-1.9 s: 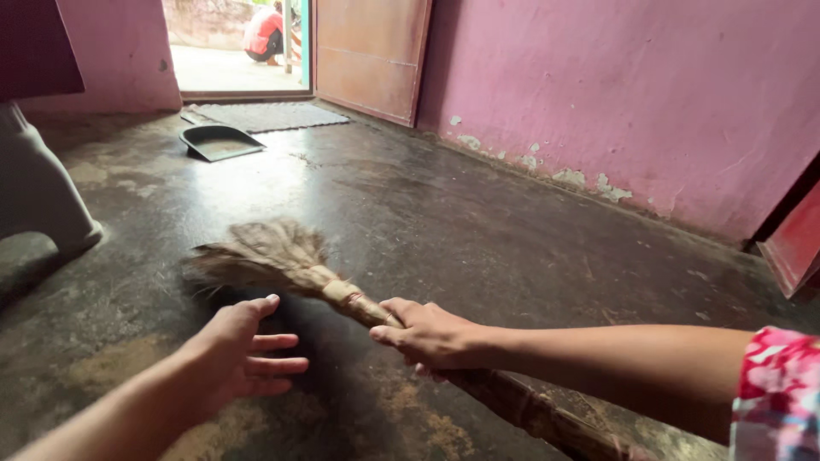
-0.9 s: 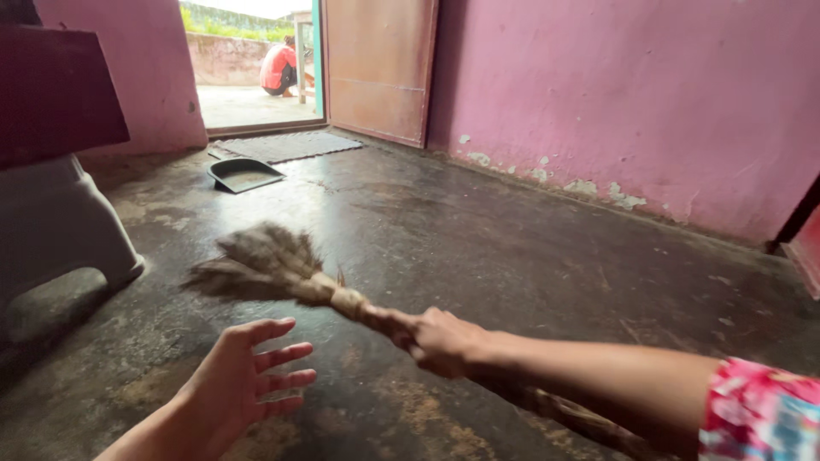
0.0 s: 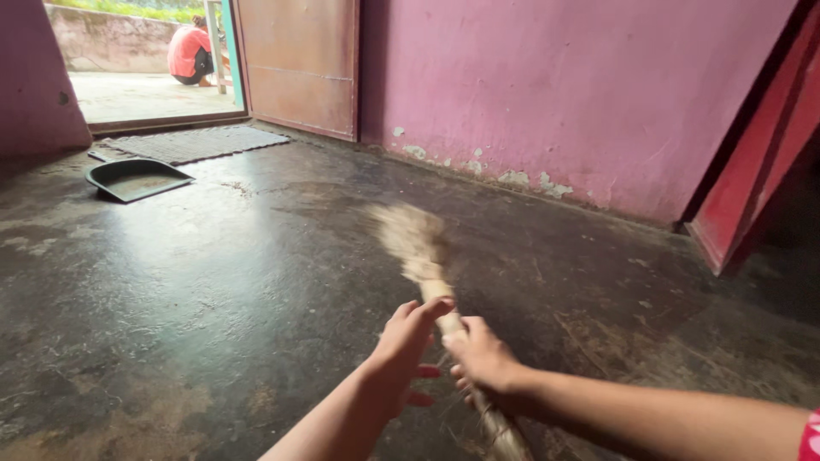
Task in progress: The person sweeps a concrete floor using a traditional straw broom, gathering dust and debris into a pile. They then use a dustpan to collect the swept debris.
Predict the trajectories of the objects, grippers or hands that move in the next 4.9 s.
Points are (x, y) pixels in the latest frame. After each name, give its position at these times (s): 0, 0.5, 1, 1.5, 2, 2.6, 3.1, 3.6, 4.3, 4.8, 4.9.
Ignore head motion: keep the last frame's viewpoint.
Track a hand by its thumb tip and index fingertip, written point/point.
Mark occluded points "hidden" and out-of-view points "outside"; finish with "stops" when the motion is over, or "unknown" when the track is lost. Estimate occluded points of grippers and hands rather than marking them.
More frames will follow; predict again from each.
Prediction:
straw broom: (437, 293) (301, 323) (292, 334) (267, 287) (194, 289) (117, 281) (176, 226) (210, 276) (358, 302) (298, 230) (242, 227)
left hand: (449, 303)/(426, 305) (350, 326)/(322, 335) (278, 324)/(238, 327) (252, 322)/(226, 323) (203, 326)/(171, 327) (156, 302)/(136, 308) (158, 311)/(167, 307) (135, 332)/(142, 343) (263, 309)/(249, 320) (274, 256)/(260, 266) (257, 246)/(241, 258)
right hand: (447, 341)/(457, 327) (310, 407)/(321, 368) (342, 382)/(327, 335) (297, 320)/(286, 283) (237, 312)/(207, 285) (144, 310)/(117, 273) (193, 238)/(205, 223) (255, 279)/(236, 264) (426, 299)/(411, 287) (322, 243)/(322, 242) (281, 256)/(271, 244)

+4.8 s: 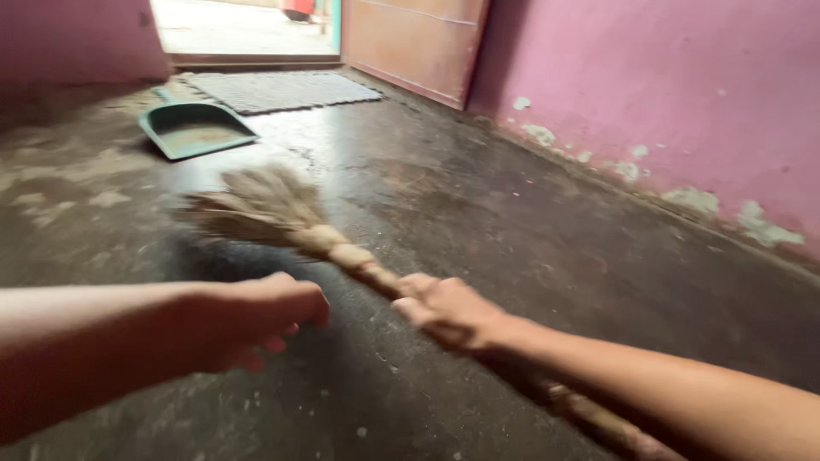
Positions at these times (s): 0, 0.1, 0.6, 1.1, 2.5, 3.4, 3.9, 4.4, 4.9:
straw broom: (361, 266) (272, 256) (268, 233) (259, 243) (325, 254) (192, 166) (194, 213) (345, 267) (333, 192)
left hand: (314, 319)/(295, 314) (292, 292)/(272, 293) (301, 260)/(294, 262) (293, 261)/(295, 264) (318, 276)/(330, 239) (236, 179)/(239, 189) (101, 271)/(93, 275) (181, 304)/(171, 303) (238, 230)/(231, 229)
right hand: (394, 298)/(394, 287) (325, 320)/(316, 286) (314, 296)/(291, 256) (294, 284)/(275, 255) (261, 292)/(296, 278) (224, 223)/(224, 173) (240, 251)/(214, 218) (417, 280)/(376, 259) (375, 221)/(358, 195)

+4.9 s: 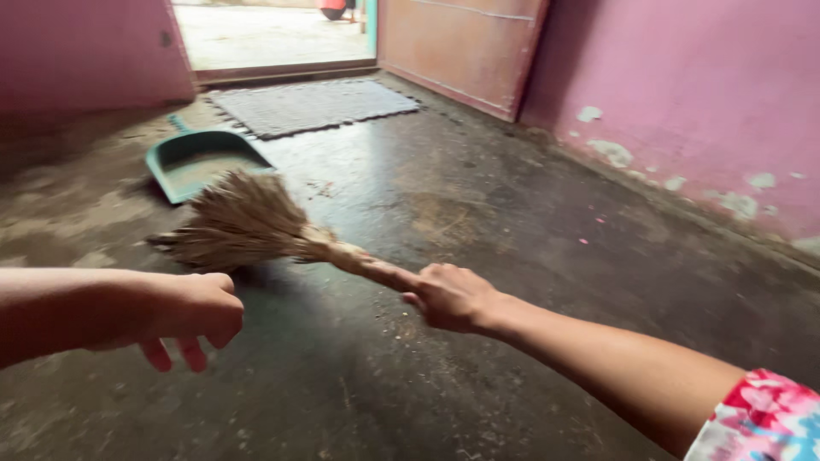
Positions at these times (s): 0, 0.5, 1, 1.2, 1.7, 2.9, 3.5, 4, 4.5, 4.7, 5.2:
straw broom: (356, 261) (517, 264) (447, 267) (366, 245) (499, 337) (235, 279) (266, 250) (232, 277) (294, 257) (341, 200) (453, 215)
left hand: (224, 337)/(224, 321) (413, 292)/(411, 294) (404, 288)/(409, 291) (386, 258)/(388, 279) (423, 351)/(421, 382) (182, 313)/(190, 338) (213, 238)/(230, 245) (175, 278)/(179, 287) (221, 259)/(228, 271) (241, 241)/(253, 254) (270, 235)/(270, 239)
right hand: (407, 299)/(387, 263) (537, 314)/(544, 280) (434, 321)/(463, 291) (352, 290)/(365, 276) (476, 309)/(490, 335) (215, 286)/(254, 295) (236, 278)/(285, 226) (226, 297)/(247, 254) (298, 268)/(290, 234) (347, 213)/(348, 188) (448, 238)/(451, 204)

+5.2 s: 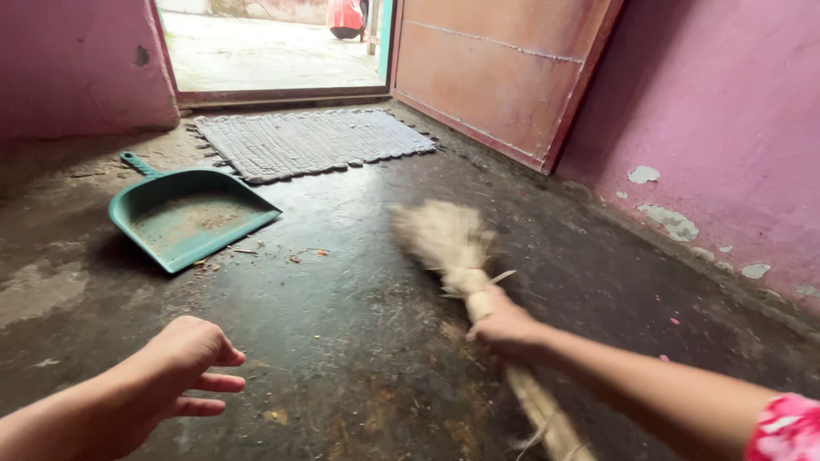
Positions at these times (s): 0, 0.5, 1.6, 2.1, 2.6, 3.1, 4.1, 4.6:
straw broom: (477, 301) (447, 330) (473, 384) (425, 327) (454, 300) (363, 289) (317, 228) (300, 191)
teal plastic dustpan: (190, 216) (190, 216) (190, 216) (190, 216) (190, 216) (190, 216) (190, 216) (130, 246)
left hand: (231, 353)/(233, 352) (256, 332)/(257, 324) (242, 297)/(274, 301) (332, 286)/(355, 294) (291, 304)/(304, 291) (240, 277)/(235, 273) (117, 265)/(79, 271) (127, 295)/(108, 282)
right hand: (471, 334)/(473, 283) (461, 372)/(447, 306) (516, 412)/(464, 363) (429, 357)/(425, 301) (441, 330)/(466, 268) (349, 326)/(368, 264) (307, 250)/(333, 216) (293, 212)/(312, 192)

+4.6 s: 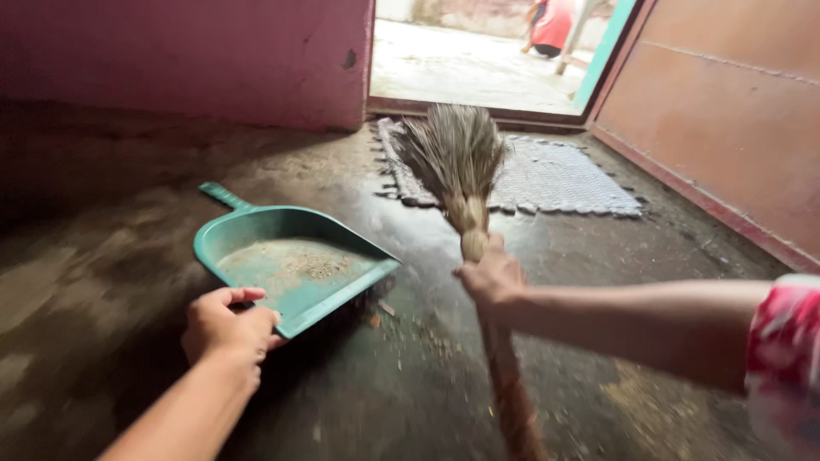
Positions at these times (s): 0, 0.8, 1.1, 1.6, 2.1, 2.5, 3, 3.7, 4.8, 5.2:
straw broom: (475, 243) (499, 265) (481, 259) (277, 280) (315, 267) (385, 229) (384, 262) (481, 240) (488, 270) (576, 327)
teal plastic dustpan: (292, 265) (297, 376) (284, 378) (280, 431) (251, 457) (247, 449) outside outside outside outside
left hand: (274, 320)/(263, 298) (196, 435)/(167, 361) outside/(108, 423) outside outside outside outside outside outside outside
right hand: (461, 269)/(489, 246) (508, 305)/(485, 240) (486, 296)/(474, 235) (316, 308)/(240, 297) (385, 267)/(297, 272) (431, 226)/(366, 229) (423, 263)/(377, 250) (509, 263)/(453, 220) (534, 299)/(478, 258) (624, 348)/(537, 320)

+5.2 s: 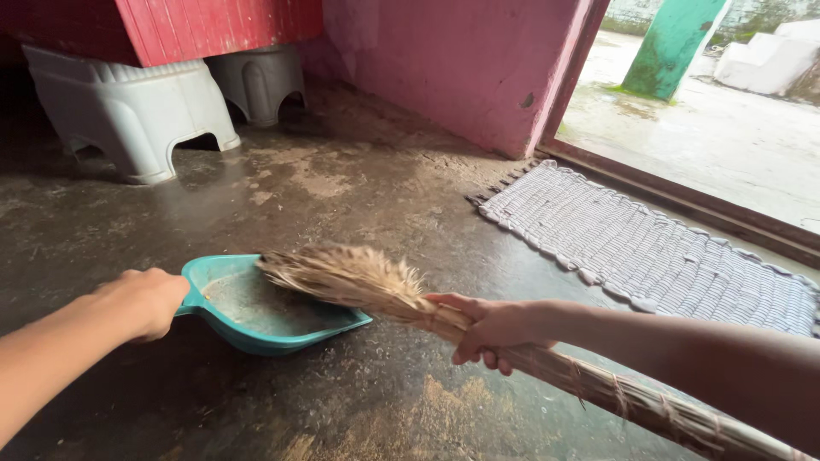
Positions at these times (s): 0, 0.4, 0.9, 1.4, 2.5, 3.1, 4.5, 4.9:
straw broom: (442, 320) (470, 276) (432, 349) (461, 275) (389, 362) (426, 374) (355, 286) (291, 266)
teal plastic dustpan: (265, 309) (263, 309) (255, 313) (232, 314) (219, 329) (172, 342) (104, 370) outside
left hand: (136, 323)/(162, 310) (133, 320)/(160, 311) (131, 310)/(156, 300) (80, 318)/(120, 308) (82, 322)/(116, 309) (17, 354)/(43, 344) outside outside
right hand: (458, 361)/(427, 299) (478, 308)/(472, 261) (441, 396)/(421, 323) (465, 316)/(459, 261) (399, 394)/(395, 351) (434, 428)/(425, 346) (381, 327)/(352, 267) (312, 300)/(287, 250)

